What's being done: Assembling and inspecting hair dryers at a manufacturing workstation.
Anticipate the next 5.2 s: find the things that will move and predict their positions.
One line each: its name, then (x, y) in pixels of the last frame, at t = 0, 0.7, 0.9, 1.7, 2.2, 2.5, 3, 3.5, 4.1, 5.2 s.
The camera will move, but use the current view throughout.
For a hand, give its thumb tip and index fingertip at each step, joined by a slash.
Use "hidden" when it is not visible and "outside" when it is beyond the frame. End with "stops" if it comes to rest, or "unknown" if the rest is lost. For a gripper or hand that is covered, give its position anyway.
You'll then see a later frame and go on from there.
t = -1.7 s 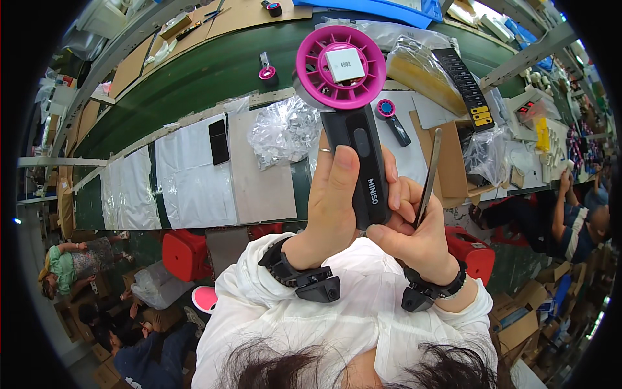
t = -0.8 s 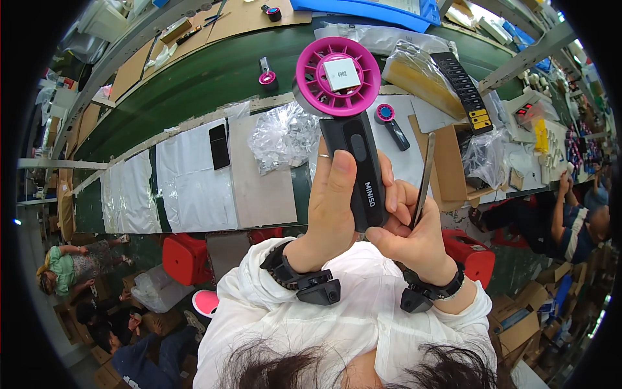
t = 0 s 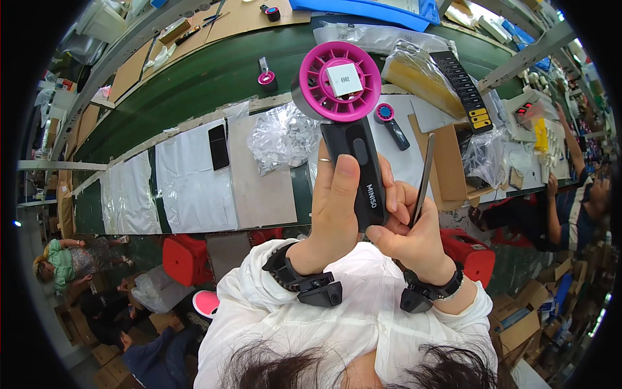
black MINISO handheld fan with pink grille and white square: (348, 134) (340, 125) (336, 142) (380, 133) (392, 145) (388, 149) (386, 157) (391, 166) (408, 206) (423, 225)
metal tweezers: (424, 183) (442, 163) (401, 176) hidden hidden hidden (367, 157) stops
left hand: (339, 152)/(360, 138) (323, 133)/(359, 140) (318, 143)/(345, 145) (364, 133)/(383, 143) (379, 145)/(393, 141) unknown
right hand: (370, 235)/(402, 217) (434, 162)/(419, 181) (403, 179)/(397, 184) (390, 211)/(404, 187) (379, 229)/(404, 203) (377, 230)/(402, 205) (375, 228)/(401, 209) (380, 231)/(404, 216) (406, 266)/(413, 263) (404, 274)/(421, 280)

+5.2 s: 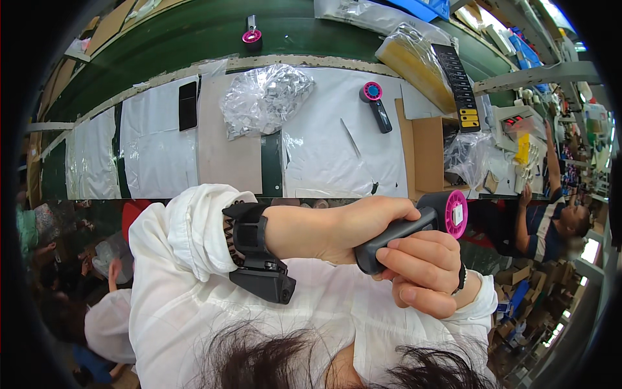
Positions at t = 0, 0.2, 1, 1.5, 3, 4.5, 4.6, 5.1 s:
black MINISO handheld fan with pink grille and white square: (416, 224) (414, 229) (397, 236) (399, 232) (403, 245) (374, 148) (354, 122) (465, 261)
left hand: (412, 211)/(414, 238) (410, 219)/(413, 246) (401, 229)/(398, 255) (400, 232)/(399, 255) (404, 237)/(406, 259) (355, 139)/(368, 158) (343, 118)/(352, 137) (481, 248)/(469, 261)
right hand: (391, 276)/(412, 288) (385, 277)/(408, 291) (372, 275)/(388, 290) (371, 276)/(385, 289) (388, 278)/(405, 296) (391, 222)/(404, 225) (388, 216)/(392, 210) (392, 281)/(398, 277)

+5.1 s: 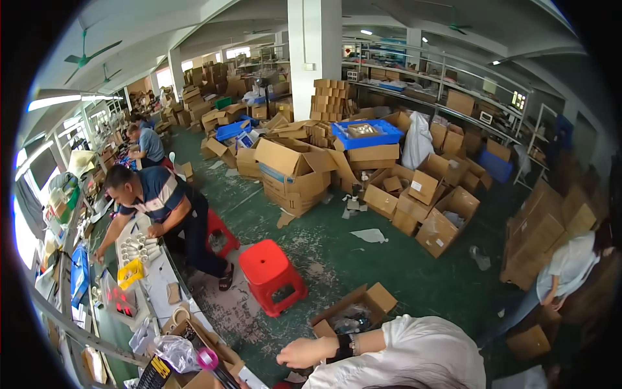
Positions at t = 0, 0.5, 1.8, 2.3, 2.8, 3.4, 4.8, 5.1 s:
black MINISO handheld fan with pink grille and white square: (220, 371) (205, 300) outside hidden hidden hidden hidden hidden
left hand: (203, 373)/(217, 367) (187, 316)/(236, 316) outside unknown
right hand: (287, 368)/(282, 365) (308, 347)/(301, 342) outside unknown

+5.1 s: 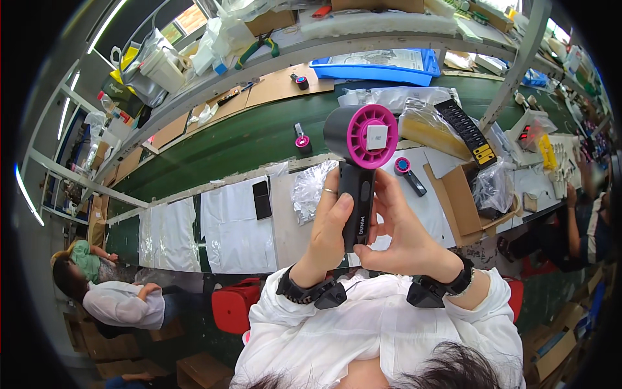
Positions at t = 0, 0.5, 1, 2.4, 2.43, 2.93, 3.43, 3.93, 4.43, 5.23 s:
black MINISO handheld fan with pink grille and white square: (357, 175) (365, 187) (355, 193) (391, 181) (395, 181) (444, 198) (447, 220) (444, 223) (440, 228) (432, 244)
left hand: (346, 195)/(358, 171) (356, 208)/(365, 178) (342, 216)/(357, 185) (371, 189)/(385, 188) (374, 189)/(389, 189) (413, 196)/(423, 212) (416, 217)/(432, 232) (435, 218)/(448, 246) (431, 224)/(446, 242) (427, 238)/(440, 261)
right hand: (359, 252)/(367, 167) (366, 261)/(374, 176) (359, 270)/(368, 183) (391, 232)/(416, 175) (392, 233)/(416, 178) (411, 257)/(412, 254) (427, 270)/(422, 273) (442, 267)/(448, 273) (435, 272)/(439, 281) (419, 281)/(429, 296)

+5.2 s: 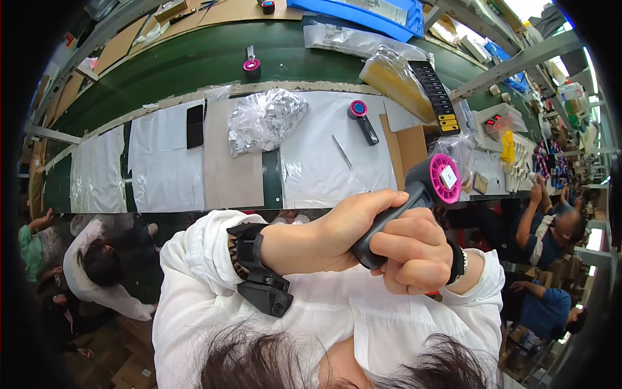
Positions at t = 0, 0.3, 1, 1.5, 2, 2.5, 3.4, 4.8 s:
black MINISO handheld fan with pink grille and white square: (410, 201) (409, 199) (322, 82) (234, 122) (226, 169) (271, 229) (327, 167) (372, 193)
left hand: (403, 192)/(413, 223) (399, 192)/(409, 222) (326, 115)/(360, 92) (247, 203)/(223, 85) (271, 249)/(181, 138) (319, 274)/(192, 191) (382, 164)/(354, 124) (412, 190)/(387, 162)
right hand: (388, 244)/(405, 268) (384, 244)/(401, 266) (405, 211)/(429, 195) (373, 223)/(417, 212) (364, 232)/(411, 213) (365, 237)/(404, 209) (359, 131)/(363, 141) (403, 155)/(406, 151)

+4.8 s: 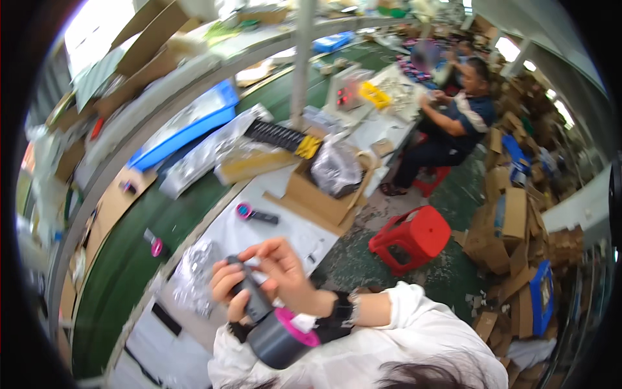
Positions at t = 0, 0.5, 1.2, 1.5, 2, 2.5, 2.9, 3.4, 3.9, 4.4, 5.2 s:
black MINISO handheld fan with pink grille and white square: (259, 309) (284, 354) (291, 362) (290, 362) (290, 361) (233, 340) (205, 301) (240, 261) (312, 220) (413, 171) (390, 113)
left hand: (279, 284)/(243, 293) (289, 331)/(284, 349) (297, 333)/(294, 363) (287, 347)/(296, 364) (297, 342)/(285, 364) (238, 303)/(215, 318) (221, 273)/(204, 280) (276, 258)/(261, 253) (343, 228)/(337, 220) (427, 181)/(422, 175) (398, 115)/(398, 121)
right hand: (263, 258)/(261, 254) (291, 305)/(285, 292) (300, 311)/(283, 306) (297, 316)/(282, 312) (291, 301)/(279, 295) (292, 262)/(291, 242) (305, 253)/(310, 236) (334, 274)/(337, 265) (365, 239)/(365, 228) (436, 199)/(434, 191) (423, 143)/(419, 142)

